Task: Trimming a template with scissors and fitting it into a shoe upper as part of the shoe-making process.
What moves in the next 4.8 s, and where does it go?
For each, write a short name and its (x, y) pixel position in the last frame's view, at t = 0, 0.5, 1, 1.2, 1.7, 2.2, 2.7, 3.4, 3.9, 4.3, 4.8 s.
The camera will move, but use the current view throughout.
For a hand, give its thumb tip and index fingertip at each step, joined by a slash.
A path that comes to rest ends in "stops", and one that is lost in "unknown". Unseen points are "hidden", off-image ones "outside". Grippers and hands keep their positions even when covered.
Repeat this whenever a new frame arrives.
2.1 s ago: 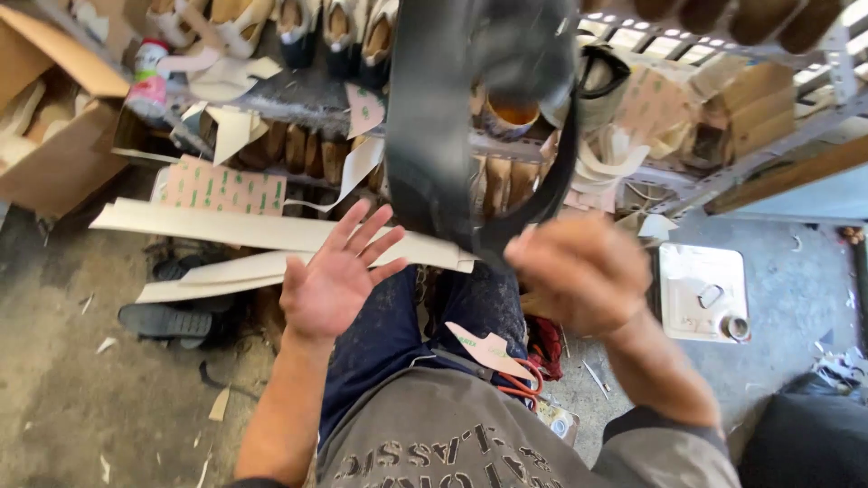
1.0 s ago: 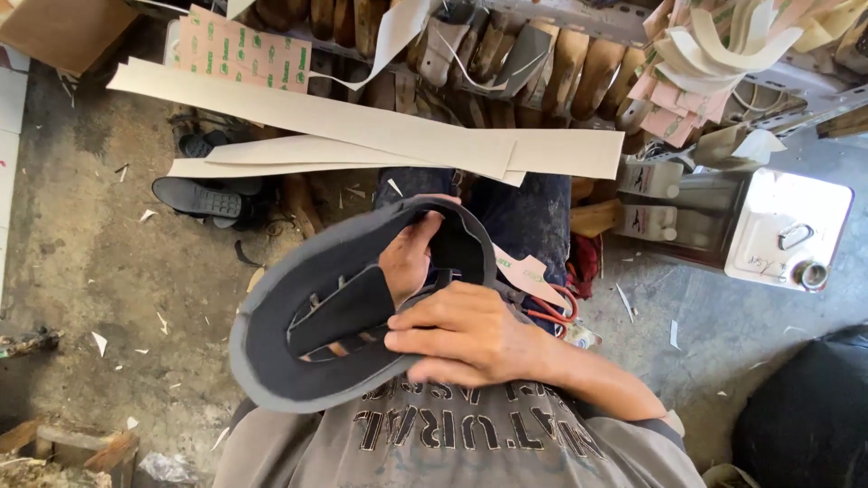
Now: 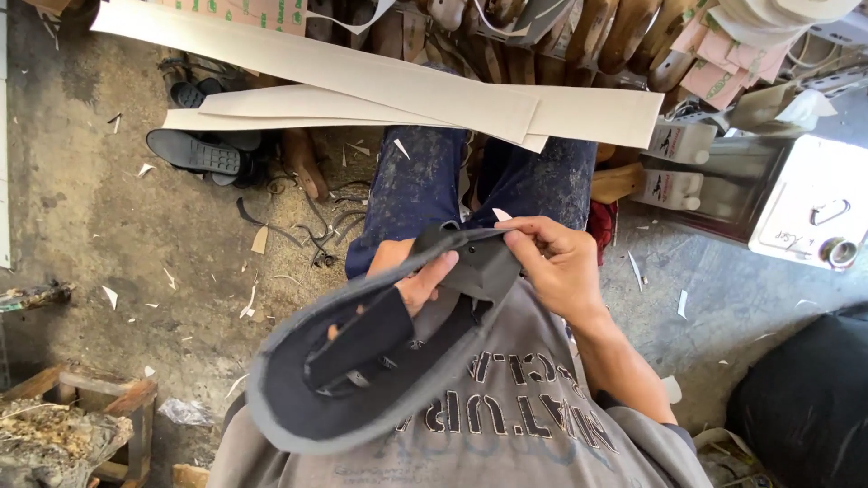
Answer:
black shoe upper with grey lining: (380, 336) (362, 322) (358, 302) (374, 297) (369, 268) (369, 261) (372, 268) (381, 247) (366, 248) (379, 264) (371, 272)
pink template with green print: (502, 216) (502, 216) (556, 212) (539, 266) (456, 207) (424, 226) (420, 227) (424, 217) (413, 220) (417, 221) (443, 247)
left hand: (458, 250)/(443, 274) (424, 237)/(412, 216) (419, 252)/(407, 220) (433, 250)/(424, 216) (411, 234)/(408, 229) (402, 231)/(408, 217) (398, 220)/(396, 221) (402, 216)/(395, 209) (400, 228)/(393, 217) (410, 232)/(404, 215) (422, 226)/(415, 219)
right hand: (504, 239)/(498, 233) (542, 214)/(540, 198) (575, 236)/(579, 239) (570, 258)/(556, 253) (466, 215)/(469, 200) (438, 226)/(441, 221) (435, 231)/(447, 235) (437, 217)/(444, 209) (424, 217)/(429, 212) (420, 220)/(433, 206) (434, 236)/(450, 230)

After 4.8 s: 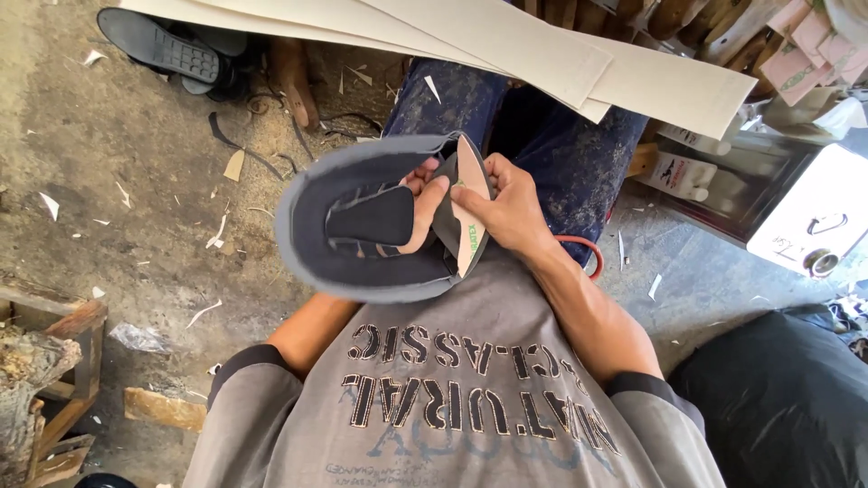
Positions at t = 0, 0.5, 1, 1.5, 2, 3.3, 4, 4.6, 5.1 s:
black shoe upper with grey lining: (377, 220) (412, 201) (373, 218) (393, 222) (417, 180) (396, 204) (402, 195) (409, 172) (414, 191)
pink template with green print: (469, 203) (472, 213) (481, 217) (487, 217) (482, 225) (491, 235) (467, 162) (526, 140) (466, 168)
left hand: (444, 175)/(434, 165) (455, 172)/(449, 167) (471, 201)/(451, 165) (467, 207)/(446, 193) (472, 170)/(462, 177) (481, 224)/(459, 167) (460, 197)/(454, 160) (405, 186)/(403, 160) (388, 186)/(389, 161)
right hand: (455, 189)/(474, 184) (467, 189)/(480, 189) (473, 186)/(489, 186) (480, 190)/(491, 187) (474, 191)/(476, 187) (476, 175)/(483, 179) (479, 163)/(497, 127) (528, 143)/(542, 120) (484, 160)/(484, 153)

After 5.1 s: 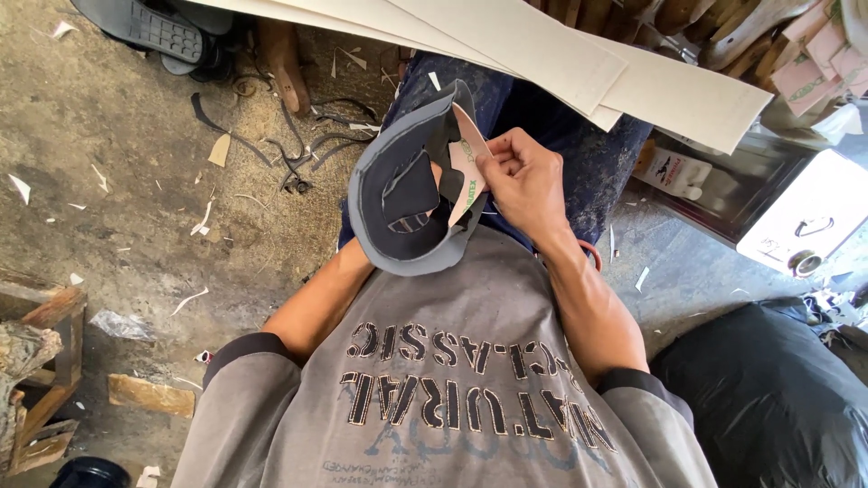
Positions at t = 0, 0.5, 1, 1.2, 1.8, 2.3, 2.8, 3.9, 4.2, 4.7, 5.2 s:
black shoe upper with grey lining: (411, 183) (405, 179) (395, 173) (384, 191) (374, 178) (392, 203) (411, 242) (445, 242) (433, 251) (447, 248) (430, 252)
pink template with green print: (467, 163) (456, 159) (459, 151) (460, 177) (461, 188) (466, 187) (479, 188) (487, 152) (489, 156) (504, 163) (492, 182)
left hand: (384, 177)/(385, 151) (434, 149)/(435, 122) (427, 136)/(431, 113) (419, 145)/(425, 112) (430, 147)/(429, 142) (439, 158)/(438, 148) (471, 199)/(455, 210) (481, 203)/(463, 216) (485, 200)/(471, 220) (479, 203)/(462, 216) (460, 204)/(449, 156)
right hand: (485, 155)/(485, 148) (469, 153)/(471, 146) (463, 147)/(490, 112) (460, 166)/(473, 153) (463, 153)/(471, 155) (467, 159)/(472, 149) (480, 170)/(489, 171) (501, 188)/(512, 183) (495, 195)/(511, 202) (496, 200)/(515, 206) (493, 197)/(501, 193)

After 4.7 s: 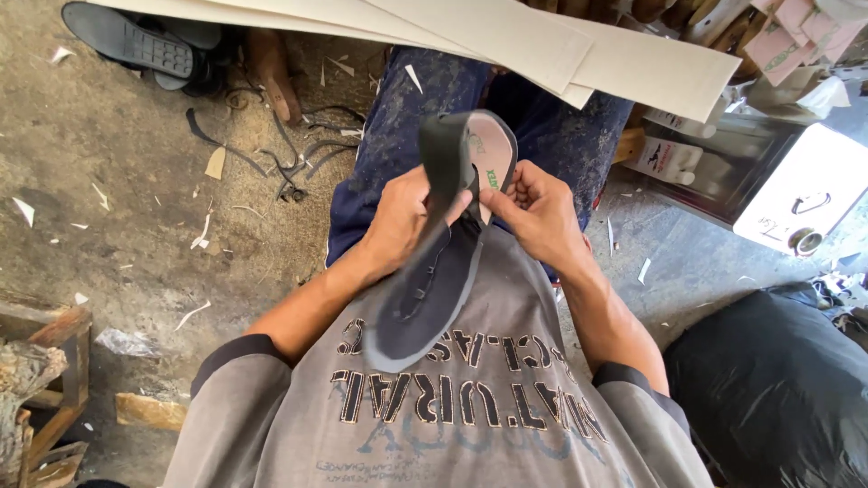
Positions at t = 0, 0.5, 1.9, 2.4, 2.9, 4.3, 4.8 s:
black shoe upper with grey lining: (437, 244) (423, 249) (439, 275) (415, 284) (461, 264) (484, 235) (478, 143)
pink template with green print: (488, 156) (479, 176) (476, 211) (471, 207) (487, 214) (495, 207) (598, 155)
left hand: (464, 196)/(449, 210) (448, 200)/(434, 153) (456, 193)/(453, 176) (450, 187)/(454, 179) (452, 203)/(453, 172) (447, 182)/(460, 166) (420, 156)/(396, 106)
right hand: (483, 193)/(503, 198) (480, 192)/(488, 187) (475, 208)/(483, 207) (494, 191)/(490, 178) (489, 209)/(496, 204) (494, 185)/(502, 170) (621, 155)/(629, 159)

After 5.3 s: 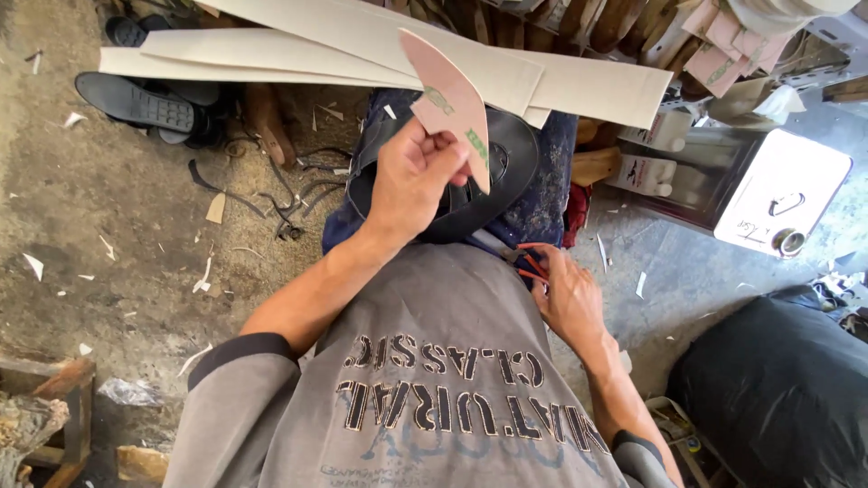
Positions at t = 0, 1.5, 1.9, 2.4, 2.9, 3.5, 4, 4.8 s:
pink template with green print: (450, 108) (448, 114) (451, 117) (444, 133) (459, 162) (462, 181) (465, 198) (476, 231)
red-handled scissors: (522, 258) (488, 232) (491, 231) (485, 229) (493, 229) (494, 229) (497, 229) (502, 227)
left hand: (465, 148)/(460, 140) (460, 144)/(452, 138) (468, 154)/(463, 154) (458, 152)/(452, 145) (469, 160)/(463, 167) (472, 166)/(467, 184) (472, 171)/(464, 188) (490, 205)/(476, 215)
right hand: (535, 277)/(539, 250) (470, 260)/(480, 265) (470, 257)/(480, 264) (466, 256)/(477, 266) (470, 254)/(485, 267) (476, 256)/(498, 269) (481, 256)/(499, 268) (484, 248)/(503, 258)

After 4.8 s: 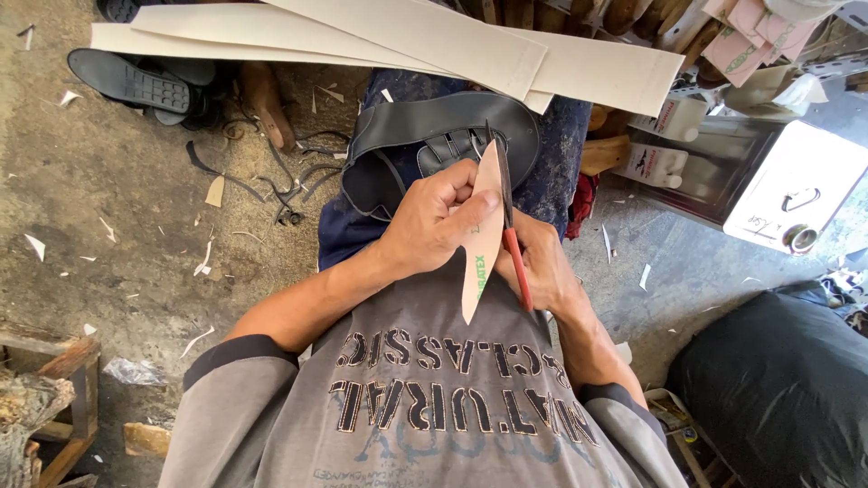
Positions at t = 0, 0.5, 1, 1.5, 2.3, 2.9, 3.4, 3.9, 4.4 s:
pink template with green print: (481, 228) (484, 240) (439, 157) (466, 166) (438, 126) (490, 179) (475, 191) (476, 204) (476, 207)
red-handled scissors: (509, 224) (511, 219) (545, 243) (522, 262) (532, 250) (534, 260) (527, 249) (531, 250) (525, 245)
left hand: (497, 200)/(482, 211) (498, 211)/(487, 217) (431, 131)/(451, 136) (420, 129)/(465, 129) (456, 132)/(452, 136) (501, 191)/(495, 166) (492, 201)/(487, 181) (498, 212)/(493, 195) (498, 206)/(493, 200)
right hand: (489, 243)/(509, 254) (489, 237)/(508, 252) (532, 248)/(548, 249) (517, 201)/(521, 179) (526, 262)/(535, 249) (508, 284)/(510, 273) (495, 282)/(505, 276) (492, 283)/(497, 270) (477, 264)/(482, 259)

